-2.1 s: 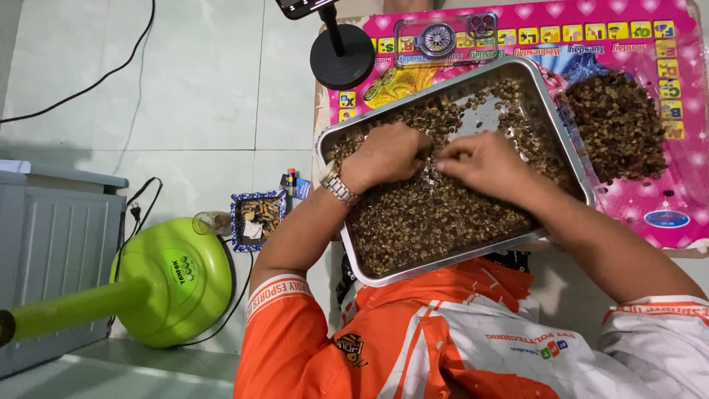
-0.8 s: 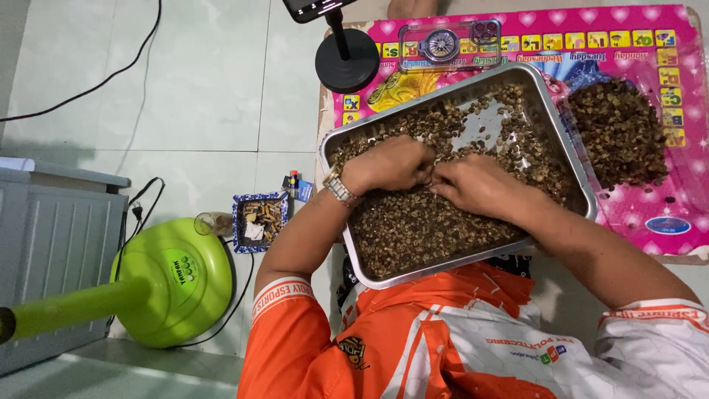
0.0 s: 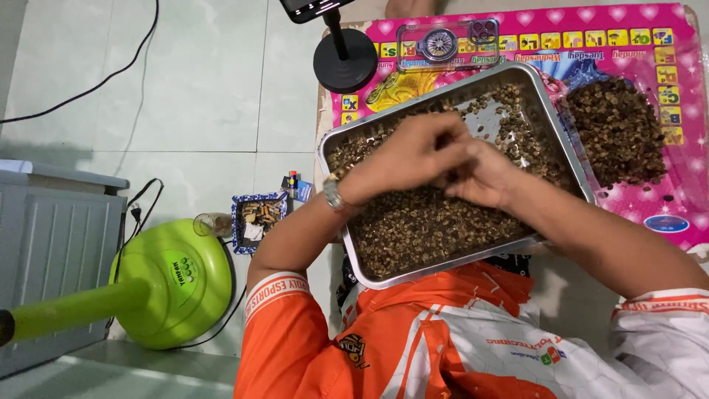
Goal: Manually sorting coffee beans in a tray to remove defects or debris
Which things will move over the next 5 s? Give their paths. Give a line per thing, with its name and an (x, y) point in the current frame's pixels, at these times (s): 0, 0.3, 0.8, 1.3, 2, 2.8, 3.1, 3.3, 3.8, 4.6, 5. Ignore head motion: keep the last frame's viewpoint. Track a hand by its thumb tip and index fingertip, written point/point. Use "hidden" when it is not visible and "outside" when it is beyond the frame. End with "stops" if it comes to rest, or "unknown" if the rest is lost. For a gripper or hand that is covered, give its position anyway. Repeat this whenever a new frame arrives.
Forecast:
clear phone case with ring: (448, 44) (448, 44) (448, 44) (448, 44) (448, 44) (448, 44) (448, 44) (448, 44) (461, 37) (450, 33) (425, 107)
left hand: (467, 147)/(464, 150) (462, 128)/(460, 126) (417, 170)/(415, 167) (421, 184)/(421, 181) (409, 147)/(410, 145) (430, 152)/(424, 142) (414, 139)/(425, 140) (419, 135)/(427, 132) (423, 57)/(433, 29) (450, 61)/outside (389, 126)/(401, 104)
right hand: (445, 144)/(435, 149) (452, 134)/(448, 142) (446, 171)/(444, 162) (447, 163)/(445, 162) (443, 166)/(444, 148) (445, 163)/(450, 158) (475, 104)/(480, 89) (482, 62)/(487, 34) (460, 136)/(455, 150) (453, 192)/(458, 179) (455, 198)/(456, 180)

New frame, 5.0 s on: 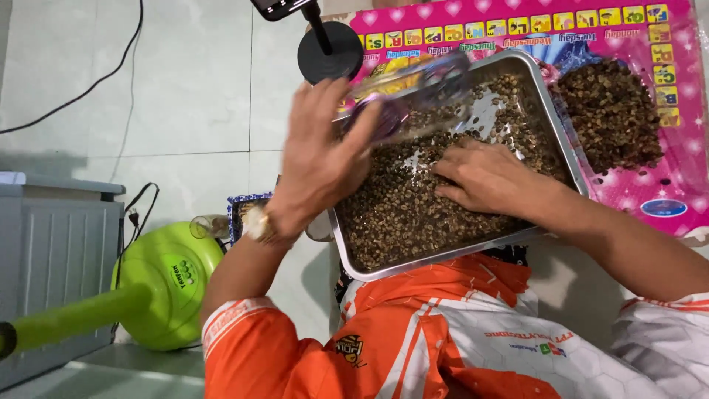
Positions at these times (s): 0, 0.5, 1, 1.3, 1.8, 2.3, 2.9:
clear phone case with ring: (401, 102) (255, 208) (301, 250) (199, 226) (171, 272) (181, 268) (181, 268)
left hand: (369, 122)/(377, 100) (260, 237)/(244, 221) (309, 249)/(298, 244) (214, 251)/(201, 243) (199, 280)/(165, 287) (231, 182)/(242, 179) (329, 144)/(323, 145)
right hand: (445, 191)/(446, 172) (442, 192)/(451, 174) (460, 156)/(466, 136) (472, 155)/(478, 129) (487, 147)/(496, 120) (475, 79)/(484, 50) (654, 67)/(655, 64)

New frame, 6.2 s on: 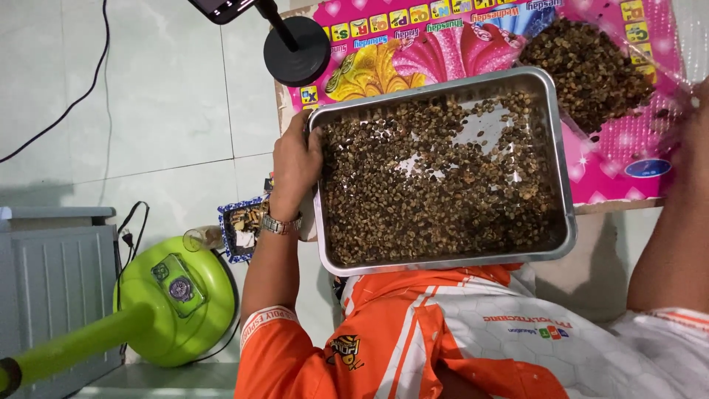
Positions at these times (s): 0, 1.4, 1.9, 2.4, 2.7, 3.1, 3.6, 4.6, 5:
clear plastic bag with pile of beans: (585, 73) hidden hidden (432, 59) (425, 61) (423, 61) (424, 58) (399, 66) (399, 66)
left hand: (317, 132)/(311, 112) (323, 120)/(322, 101) (328, 120)/(322, 104) (347, 32)/(354, 25) (355, 24)/(354, 38) (348, 26)/(348, 28) (343, 38)/(338, 34) (387, 170)/(388, 164) (395, 184)/(404, 182)

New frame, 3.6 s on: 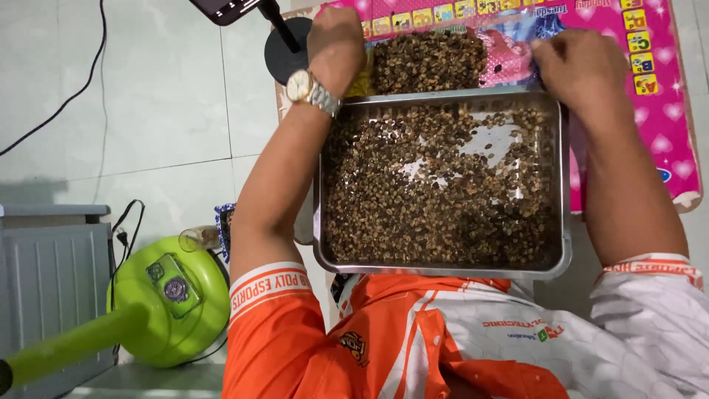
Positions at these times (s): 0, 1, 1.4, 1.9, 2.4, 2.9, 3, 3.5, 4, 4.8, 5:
clear plastic bag with pile of beans: (430, 61) (405, 65) stops
left hand: (351, 38)/(346, 34) (391, 169)/(391, 164) (398, 184)/(406, 182) (407, 159)/(418, 162) (398, 178)/(402, 171) (393, 184)/(404, 183) (399, 181)/(409, 181) (411, 185)/(416, 186) (409, 186)/(411, 190) (406, 197)/(407, 196) (406, 191)/(409, 193)
right hand: (541, 44)/(554, 48) (426, 181)/(433, 149) (443, 180)/(439, 173) (450, 150)/(444, 153) (428, 169)/(429, 165) (430, 189)/(424, 163) (436, 176)/(434, 165) (451, 189)/(432, 159) (443, 184)/(439, 181) (442, 186)/(437, 183) (438, 195)/(434, 179)

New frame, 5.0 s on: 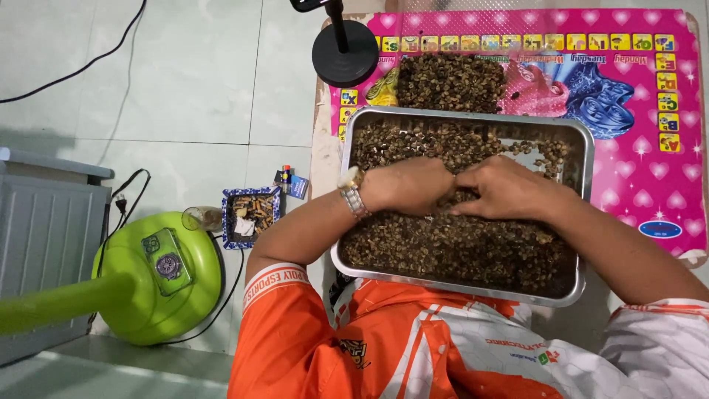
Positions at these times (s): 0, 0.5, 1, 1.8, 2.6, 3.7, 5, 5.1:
left hand: (429, 200)/(431, 203) (442, 175)/(445, 178) (437, 186)/(432, 186) (426, 183)/(429, 184) (432, 170)/(434, 174) (423, 177)/(423, 174) (440, 167)/(434, 174) (440, 173)/(439, 173)
right hand: (457, 209)/(454, 194) (482, 168)/(479, 174) (471, 143)/(485, 170) (468, 184)/(464, 181) (493, 75)/(481, 67) (466, 175)/(464, 173) (489, 154)/(482, 155) (477, 165)/(473, 166)

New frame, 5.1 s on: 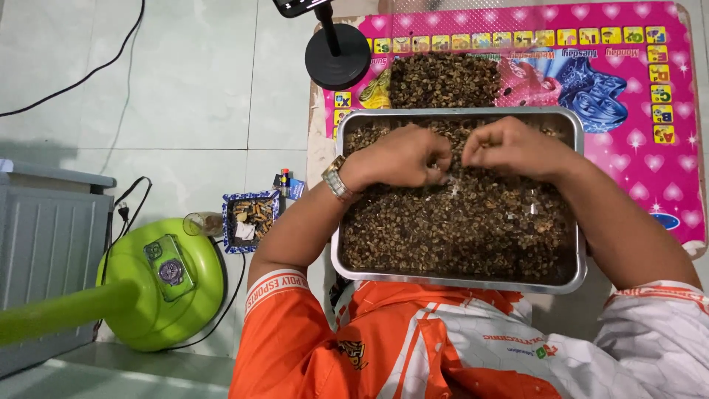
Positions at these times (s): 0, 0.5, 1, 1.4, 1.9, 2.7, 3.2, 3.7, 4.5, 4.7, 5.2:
left hand: (440, 174)/(438, 174) (425, 183)/(424, 183) (432, 162)/(439, 156) (432, 170)/(437, 176) (462, 88)/(481, 74) (413, 192)/(421, 192) (440, 164)/(443, 170) (419, 192)/(423, 185) (472, 177)/(476, 175) (468, 173)/(473, 170) (424, 179)/(421, 169)
right hand: (476, 165)/(472, 167) (462, 185)/(453, 177) (467, 175)/(463, 175) (502, 82)/(501, 82) (480, 133)/(480, 126) (459, 196)/(460, 194) (473, 175)/(475, 171) (472, 177)/(471, 173) (471, 139)/(463, 168) (472, 149)/(463, 171) (479, 168)/(457, 163)

